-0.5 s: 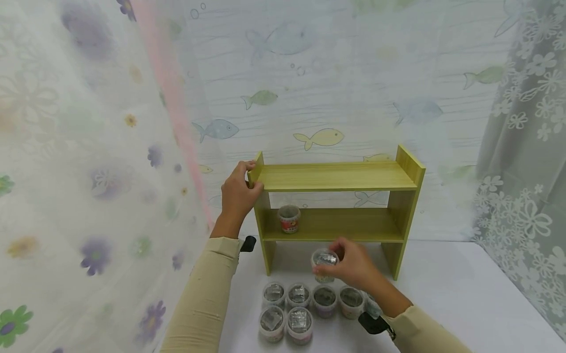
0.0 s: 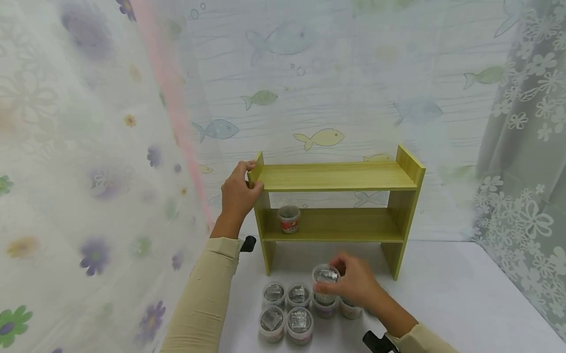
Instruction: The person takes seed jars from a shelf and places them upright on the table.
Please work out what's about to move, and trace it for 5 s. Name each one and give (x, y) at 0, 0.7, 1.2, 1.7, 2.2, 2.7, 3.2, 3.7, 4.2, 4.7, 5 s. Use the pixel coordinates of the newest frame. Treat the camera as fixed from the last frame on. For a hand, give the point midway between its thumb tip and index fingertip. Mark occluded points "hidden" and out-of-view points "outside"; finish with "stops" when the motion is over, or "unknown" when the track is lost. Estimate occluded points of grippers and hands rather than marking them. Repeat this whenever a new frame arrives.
clear seed jar with foil packet: (326, 281) (328, 304) (330, 319) (328, 326) stops
right hand: (320, 277) (322, 301) (323, 316) (321, 322) (321, 323) (321, 324) (319, 321) (321, 312) (311, 264) (302, 240) (298, 232)

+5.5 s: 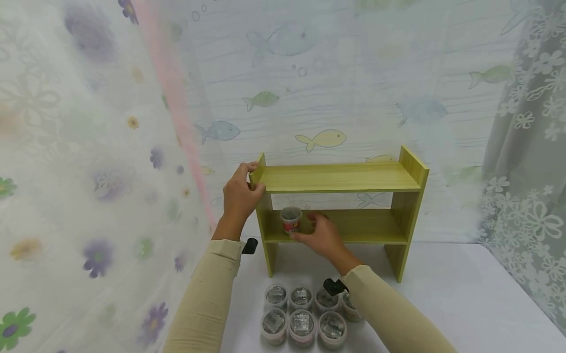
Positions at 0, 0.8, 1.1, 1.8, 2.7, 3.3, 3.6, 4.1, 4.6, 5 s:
clear seed jar with red label: (291, 220) (291, 219) (293, 220) (297, 219) (301, 221) (309, 225) (314, 226) (320, 230) (332, 238) (344, 252)
right hand: (296, 224) (287, 215) (290, 218) (292, 212) (296, 215) (304, 219) (308, 221) (315, 225) (327, 233) (338, 249)

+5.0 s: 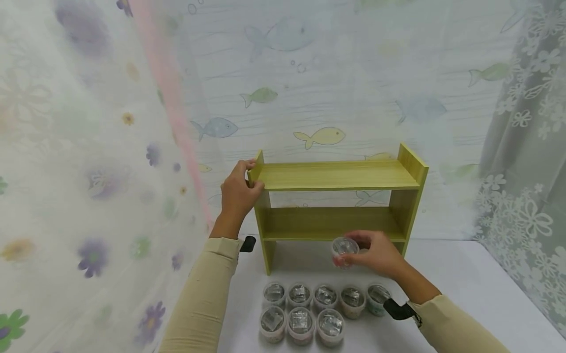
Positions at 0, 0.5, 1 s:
clear seed jar with red label: (345, 252) (355, 271) (366, 295)
right hand: (339, 248) (350, 266) (359, 286)

